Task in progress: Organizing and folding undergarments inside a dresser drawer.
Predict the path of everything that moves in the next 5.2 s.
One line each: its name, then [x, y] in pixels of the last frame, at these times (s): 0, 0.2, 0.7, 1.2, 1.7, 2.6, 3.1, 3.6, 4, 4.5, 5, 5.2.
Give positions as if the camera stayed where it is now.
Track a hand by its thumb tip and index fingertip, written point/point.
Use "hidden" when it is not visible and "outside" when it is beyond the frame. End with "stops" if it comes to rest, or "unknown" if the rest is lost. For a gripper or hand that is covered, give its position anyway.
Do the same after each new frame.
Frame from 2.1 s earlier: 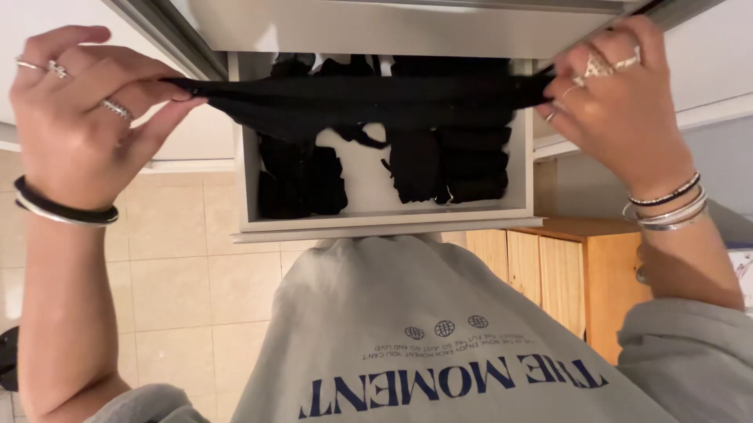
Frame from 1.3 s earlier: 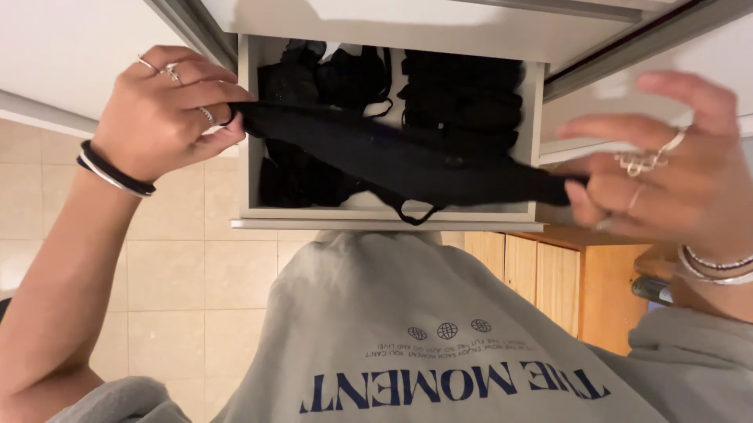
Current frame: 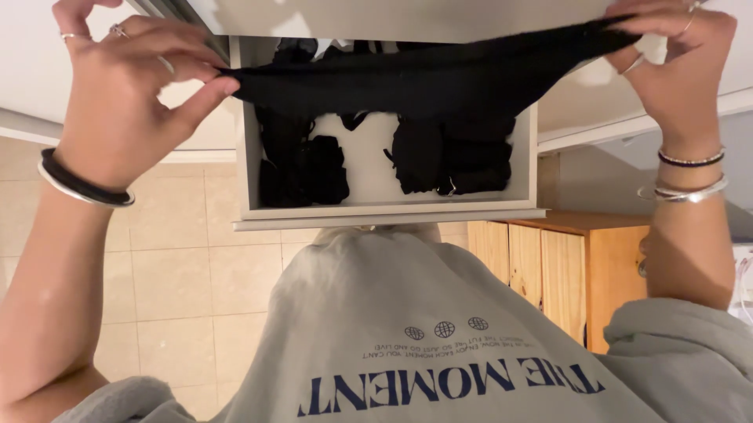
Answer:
black thin-strap bralette: [400, 82] [405, 62] [379, 203] [365, 197] [364, 215] [367, 182] [392, 167] [384, 167] [416, 177] [385, 183] [410, 260] [410, 265]
left hand: [209, 99]/[201, 95] [222, 83]/[201, 61] [262, 138]/[237, 111] [431, 176]/[444, 142] [421, 174]/[426, 167] [301, 135]/[359, 150] [320, 183]/[333, 174] [318, 162]/[323, 157] [341, 163]/[402, 160] [359, 181]/[363, 179] [376, 265]/[367, 272] [376, 282]/[351, 281]
right hand: [613, 50]/[614, 37] [645, 17]/[660, 34] [643, 59]/[682, 13] [402, 123]/[400, 109] [443, 167]/[457, 172] [413, 154]/[409, 127] [432, 152]/[430, 147] [427, 153]/[429, 145] [428, 145]/[426, 128] [424, 179]/[416, 167] [453, 285]/[442, 272] [452, 300]/[449, 276]

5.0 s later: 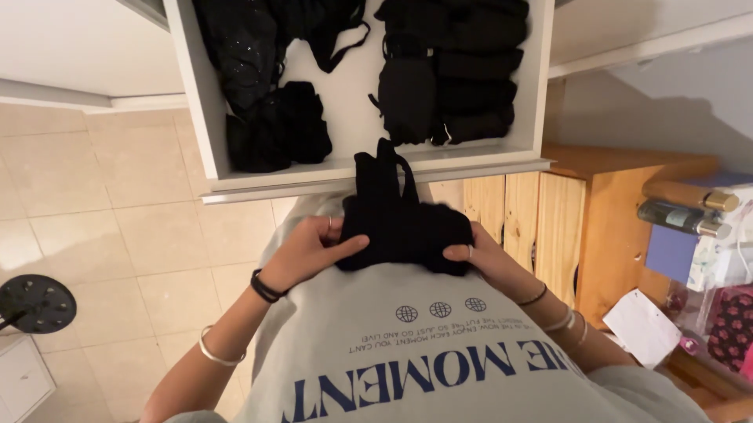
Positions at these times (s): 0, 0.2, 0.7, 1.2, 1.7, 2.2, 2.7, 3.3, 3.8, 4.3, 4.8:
black thin-strap bralette: [400, 229] [402, 233] [401, 214] [383, 174] [382, 166] [398, 159] [474, 135] [467, 133] [464, 133] [460, 139] [460, 139]
black wide-strap sports bra: [296, 123] [296, 123] [296, 123] [296, 123] [296, 123] [296, 123] [296, 123] [296, 123] [296, 123] [264, 109] [243, 121]
left hand: [362, 241]/[353, 247] [363, 256]/[338, 255] [353, 229]/[357, 213] [347, 161]/[348, 147] [377, 192]/[371, 139] [389, 180]/[384, 159] [462, 153]/[463, 134] [446, 146]/[451, 139] [337, 132]/[318, 89] [256, 114]/[246, 102] [240, 143]/[223, 91]
right hand: [448, 252]/[437, 236] [447, 267]/[444, 240] [441, 240]/[433, 206] [410, 185]/[421, 145] [387, 188]/[381, 141] [414, 181]/[403, 158] [490, 150]/[476, 134] [486, 144]/[473, 122] [475, 150]/[470, 125] [314, 106]/[310, 98] [260, 98]/[252, 83]

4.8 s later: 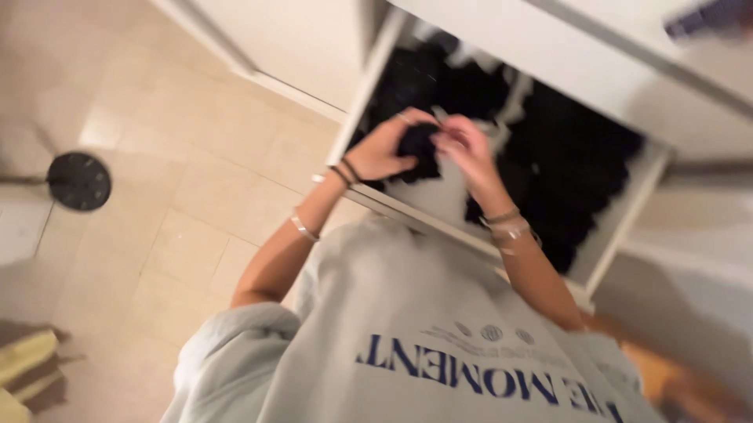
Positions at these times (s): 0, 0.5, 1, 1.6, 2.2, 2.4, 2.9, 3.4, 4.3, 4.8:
black wide-strap sports bra: [419, 147] [449, 146] [498, 118] [477, 128] [474, 122] [469, 149] [490, 172] [467, 148] [434, 168] [461, 171]
left hand: [412, 162]/[435, 123] [446, 181]/[440, 127] [547, 64]/[549, 100] [578, 45]/[626, 65] [382, 38]/[424, 51] [362, 96]/[393, 97] [371, 137]/[398, 141] [354, 113]/[364, 104] [333, 164]/[340, 156] [339, 130]/[345, 128]
right hand: [445, 141]/[443, 127] [479, 137]/[474, 133] [612, 105]/[627, 96] [449, 190]/[459, 169] [587, 188]/[593, 171] [615, 173]/[634, 186] [649, 199]/[667, 176] [589, 174]/[559, 160] [549, 180]/[552, 166] [623, 202]/[608, 191]

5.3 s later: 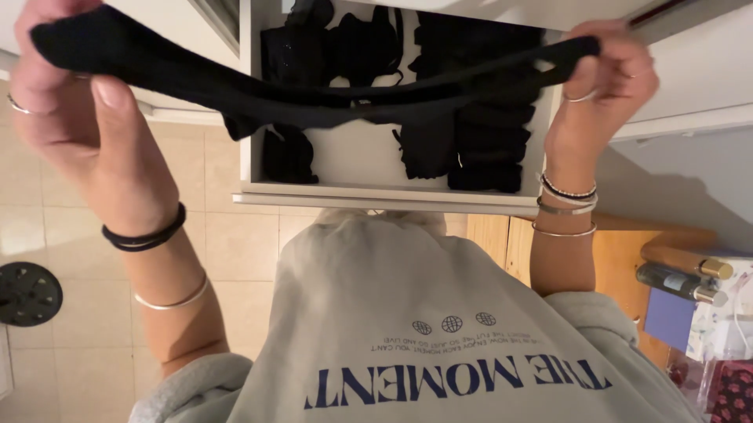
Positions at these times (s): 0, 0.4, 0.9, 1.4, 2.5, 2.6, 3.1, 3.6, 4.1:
black wide-strap sports bra: [329, 108] [357, 125] [371, 189] [421, 160] [368, 121] [350, 128] [356, 154] [373, 161] [415, 249]
left hand: [139, 94]/[112, 45] [69, 45]/[90, 31] outside outside [333, 138]/[348, 130] [311, 138]/[334, 120] [322, 158]/[337, 127] [350, 170]/[346, 152] [375, 285]/[375, 279]
right hand: [574, 61]/[589, 47] [620, 140]/[687, 48] [683, 238]/outside [473, 46]/outside outside outside [403, 155]/[373, 142] [401, 155]/[406, 157] [449, 263]/[442, 238]

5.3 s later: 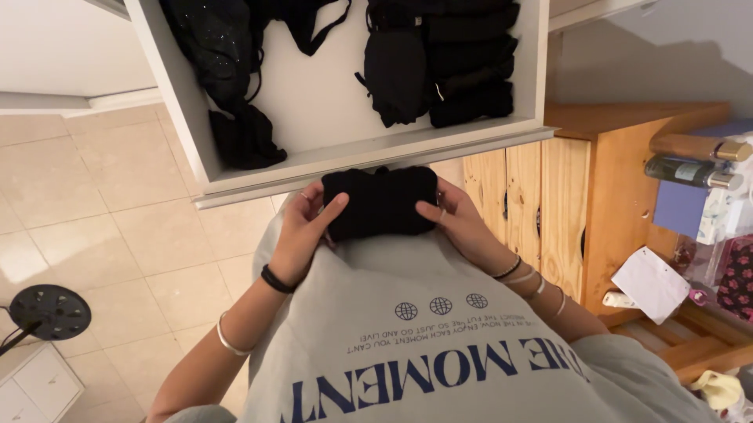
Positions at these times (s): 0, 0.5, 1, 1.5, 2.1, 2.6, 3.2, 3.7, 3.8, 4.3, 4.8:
black wide-strap sports bra: [380, 202] [382, 198] [399, 166] [454, 104] [445, 118] [446, 109] [445, 102] [444, 100] [444, 102] [434, 115] [433, 106]
left hand: [342, 197]/[344, 190] [347, 202]/[342, 169] [382, 169]/[391, 151] [437, 100]/[446, 77] [419, 129]/[434, 115] [416, 117]/[423, 96] [414, 106]/[432, 86] [410, 105]/[426, 82] [416, 103]/[429, 77] [409, 121]/[408, 109] [398, 118]/[401, 90]
right hand: [419, 207]/[408, 181] [416, 202]/[416, 161] [403, 184]/[402, 152] [474, 116]/[471, 85] [476, 123]/[454, 101] [494, 105]/[483, 90] [477, 96]/[483, 84] [493, 87]/[498, 65] [476, 100]/[482, 44] [449, 115]/[440, 89] [458, 110]/[445, 87]

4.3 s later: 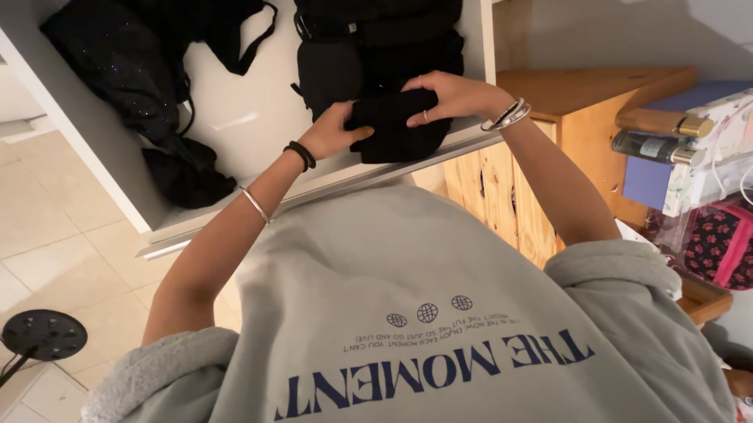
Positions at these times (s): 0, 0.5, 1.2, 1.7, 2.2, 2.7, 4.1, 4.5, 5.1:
black wide-strap sports bra: [398, 123] [395, 115] [396, 138] [417, 127] [425, 113] [422, 104] [413, 124] [424, 161] [424, 161]
black sparkly lace bra: [126, 71] [126, 71] [126, 71] [126, 71] [126, 71] [126, 71] [139, 75] [139, 121] [197, 161]
left hand: [373, 132]/[371, 118] [360, 130]/[360, 101] [357, 155]/[373, 142] [409, 138]/[410, 124] [414, 130]/[412, 125] [409, 125]/[411, 108] [187, 88]/[80, 36] [130, 134]/[120, 115] [234, 197]/[237, 176]
right hand: [411, 126]/[402, 95] [421, 119]/[405, 95] [427, 141]/[413, 125] [440, 125]/[427, 116] [446, 112]/[433, 97] [445, 100]/[436, 88] [435, 133]/[436, 104] [307, 162]/[299, 126] [263, 173]/[261, 128]

